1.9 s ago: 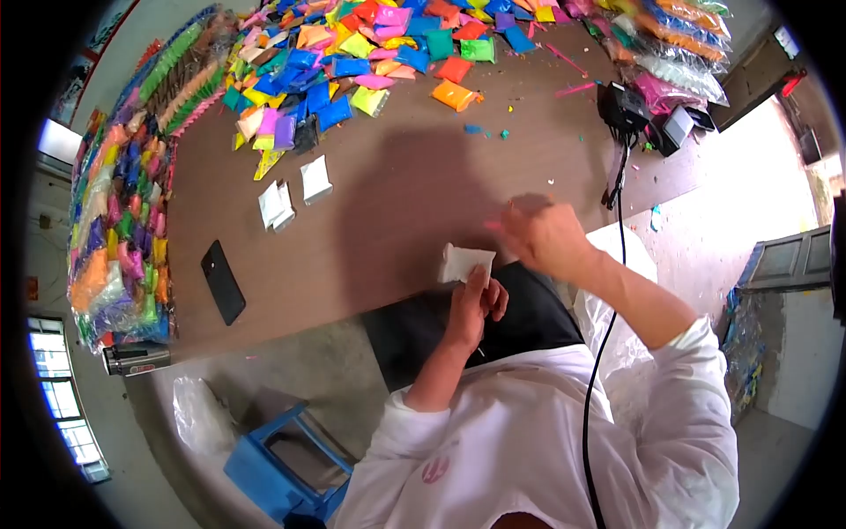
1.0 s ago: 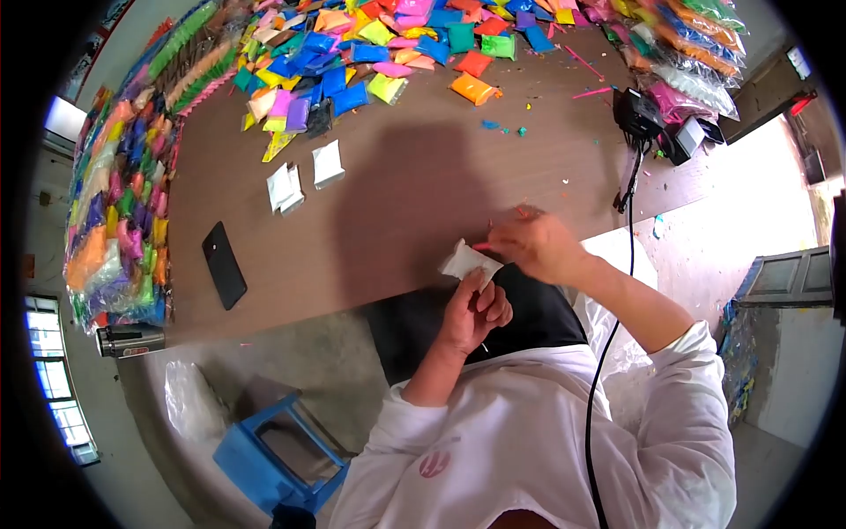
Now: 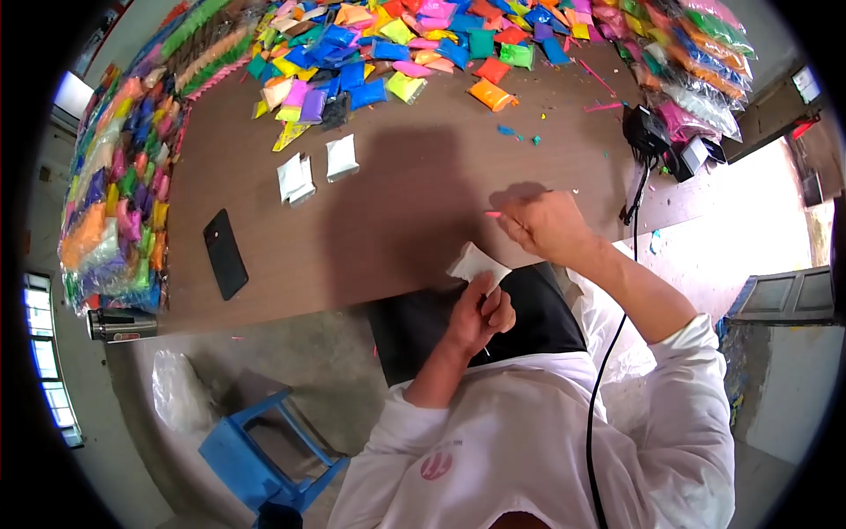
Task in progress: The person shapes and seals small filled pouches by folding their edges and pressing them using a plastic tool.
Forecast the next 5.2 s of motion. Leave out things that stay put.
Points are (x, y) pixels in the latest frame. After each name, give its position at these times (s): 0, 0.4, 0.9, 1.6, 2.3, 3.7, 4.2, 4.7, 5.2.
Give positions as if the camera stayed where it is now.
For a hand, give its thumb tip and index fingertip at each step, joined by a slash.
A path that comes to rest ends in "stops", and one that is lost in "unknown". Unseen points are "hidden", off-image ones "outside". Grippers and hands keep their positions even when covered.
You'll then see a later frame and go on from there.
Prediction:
small white filled pouch: (478, 267) (476, 271) (476, 267) (484, 269) (497, 274) (523, 266) (515, 250) stops
pink plastic tool: (494, 214) (466, 251) (476, 209) (483, 235) (496, 271) (546, 248) (546, 217) (522, 240) (537, 230)
left hand: (483, 274)/(481, 311) (489, 277)/(480, 313) (487, 277)/(477, 312) (503, 280)/(490, 309) (514, 281)/(512, 304) (524, 288)/(522, 313) (515, 257)/(516, 297) stops
right hand: (504, 232)/(500, 224) (488, 237)/(491, 231) (486, 222)/(491, 218) (509, 241)/(513, 237) (517, 274)/(513, 266) (536, 263)/(534, 264) (546, 223)/(550, 233) (539, 247)/(549, 245) (553, 244)/(559, 241)

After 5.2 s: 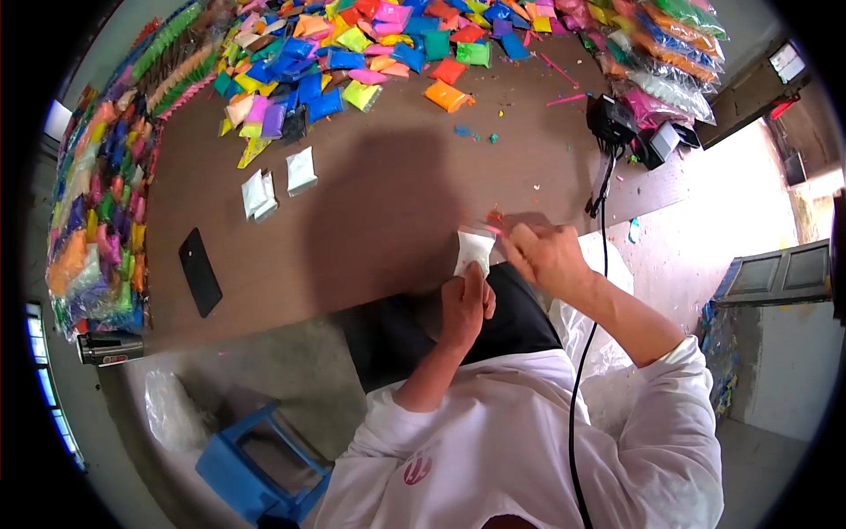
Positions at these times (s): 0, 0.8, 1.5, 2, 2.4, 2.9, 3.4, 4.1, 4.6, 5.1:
pink plastic tool: (493, 230) (468, 217) (487, 198) (466, 228) (470, 225) (462, 219) (462, 224) (461, 221) (457, 221) (449, 222)
left hand: (474, 259)/(478, 301) (467, 269)/(468, 312) (465, 273)/(470, 311) (464, 273)/(468, 312) stops
right hand: (511, 244)/(517, 241) (488, 215)/(478, 204) (486, 212)/(481, 207) (472, 240)/(478, 247) (466, 244)/(465, 246) (459, 236)/(461, 239) (465, 238)/(468, 239) stops

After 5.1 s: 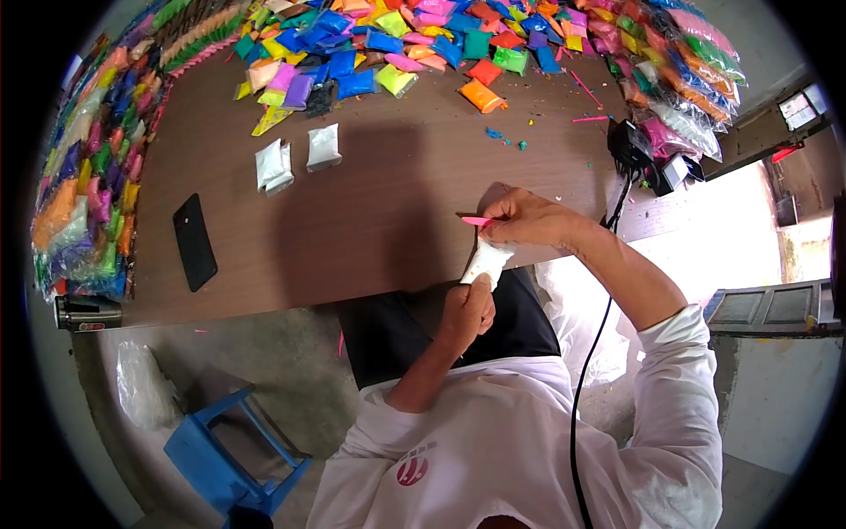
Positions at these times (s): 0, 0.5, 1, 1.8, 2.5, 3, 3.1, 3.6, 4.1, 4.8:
pink plastic tool: (477, 221) (480, 230) (535, 166) (492, 220) (494, 220) (495, 219) (495, 219) (496, 218) (497, 218) (512, 195)
right hand: (490, 236)/(494, 242) (497, 232)/(500, 232) (530, 181)/(530, 188) (504, 236)/(500, 238) (499, 236)/(505, 241) (501, 234)/(503, 239) (501, 236)/(503, 239) (500, 235)/(504, 240) (501, 235)/(502, 241) (516, 199)/(523, 201)

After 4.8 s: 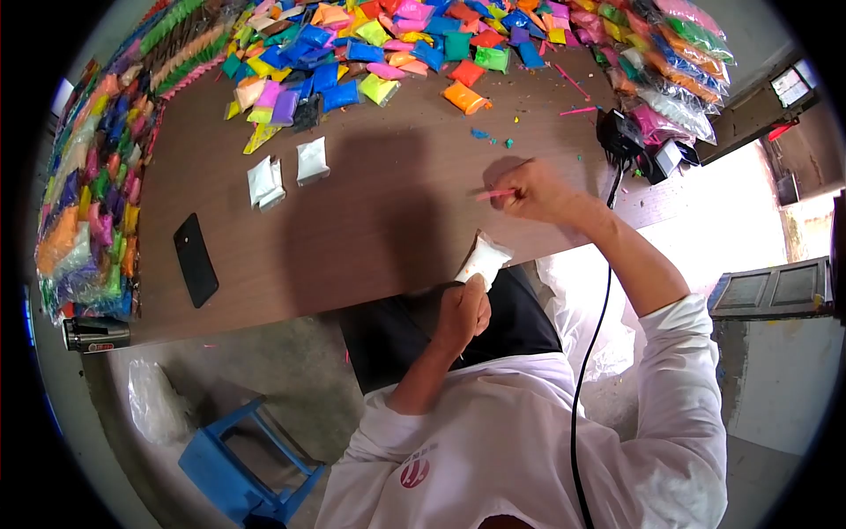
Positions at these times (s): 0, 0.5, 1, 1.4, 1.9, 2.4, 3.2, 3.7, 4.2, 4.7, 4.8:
small white filled pouch: (484, 261) (486, 261) (485, 259) (486, 259) (485, 260) (486, 262) (477, 267) (503, 277) (482, 253) stops
pink plastic tool: (497, 194) (500, 249) (492, 248) (491, 233) (493, 229) (497, 229) (515, 244) (492, 247) (492, 219) (488, 250) (489, 242)
left hand: (479, 274)/(473, 314) (483, 273)/(475, 314) (494, 267)/(485, 303) (492, 269)/(483, 306) (487, 272)/(482, 312) (483, 274)/(479, 315) (481, 277)/(503, 284) (523, 284)/(512, 308) (479, 269)/(473, 308) (478, 262)/(482, 300) (480, 259)/(483, 298)
right hand: (501, 199)/(509, 200) (513, 249)/(519, 242) (510, 255)/(509, 241) (507, 225)/(514, 220) (510, 219)/(516, 215) (501, 238)/(501, 237) (508, 257)/(505, 274) (493, 265)/(503, 265) (503, 219)/(512, 227) (501, 256)/(512, 256) (502, 248)/(512, 248)

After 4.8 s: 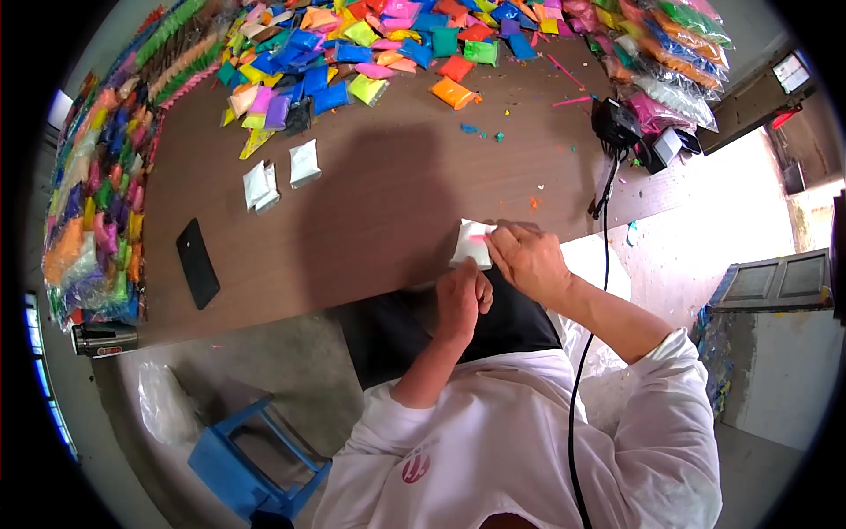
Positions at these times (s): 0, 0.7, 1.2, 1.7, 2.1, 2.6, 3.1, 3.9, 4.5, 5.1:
small white filled pouch: (473, 245) (476, 241) (475, 242) (472, 244) (471, 243) (469, 243) (465, 252) (463, 250) (456, 249) (463, 248)
pink plastic tool: (478, 238) (485, 228) (500, 231) (498, 226) (485, 234) (478, 243) (462, 227) (472, 224) (456, 249) (470, 245)
right hand: (492, 243)/(502, 243) (498, 235)/(505, 230) (514, 237)/(519, 230) (511, 228)/(521, 222) (504, 239)/(507, 235) (497, 250)/(503, 245) (472, 233)/(481, 232) (495, 237)/(495, 230) (478, 250)/(481, 245) (488, 254)/(495, 251)

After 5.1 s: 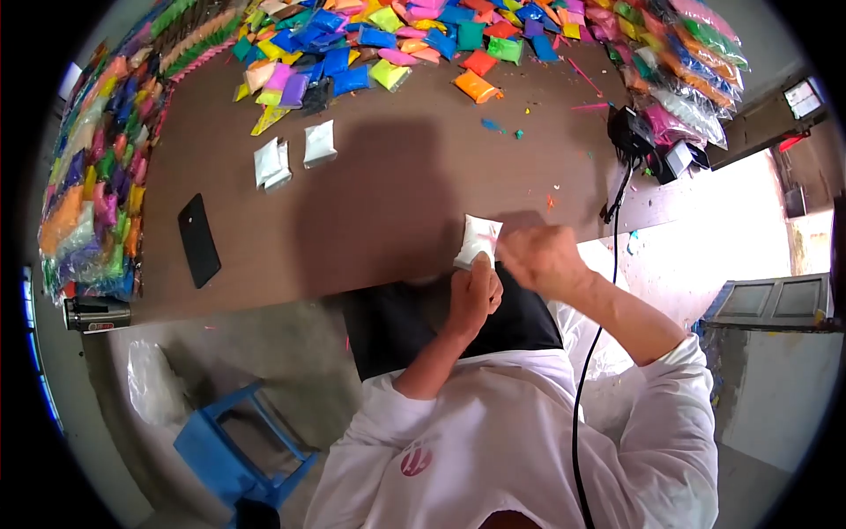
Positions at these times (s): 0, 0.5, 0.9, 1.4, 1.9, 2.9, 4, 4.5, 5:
small white filled pouch: (478, 241) (477, 237) (478, 238) (474, 241) (472, 241) (473, 242) (475, 241) (480, 243) (497, 235)
pink plastic tool: (488, 238) (500, 209) (507, 196) (493, 242) (506, 205) (481, 236) (488, 199) (484, 230) hidden
left hand: (484, 254)/(479, 293) (487, 249)/(482, 290) (485, 247)/(479, 289) (482, 249)/(473, 291) (483, 250)/(478, 291) (487, 250)/(479, 291) (487, 253)/(485, 283) (489, 251)/(483, 288) (504, 244)/(495, 282)
right hand: (504, 248)/(512, 246) (517, 225)/(524, 221) (515, 207)/(516, 196) (506, 247)/(508, 239) (515, 219)/(522, 217) (499, 241)/(508, 240) (501, 225)/(511, 224) (507, 233)/(515, 234) (576, 159)/(576, 148)

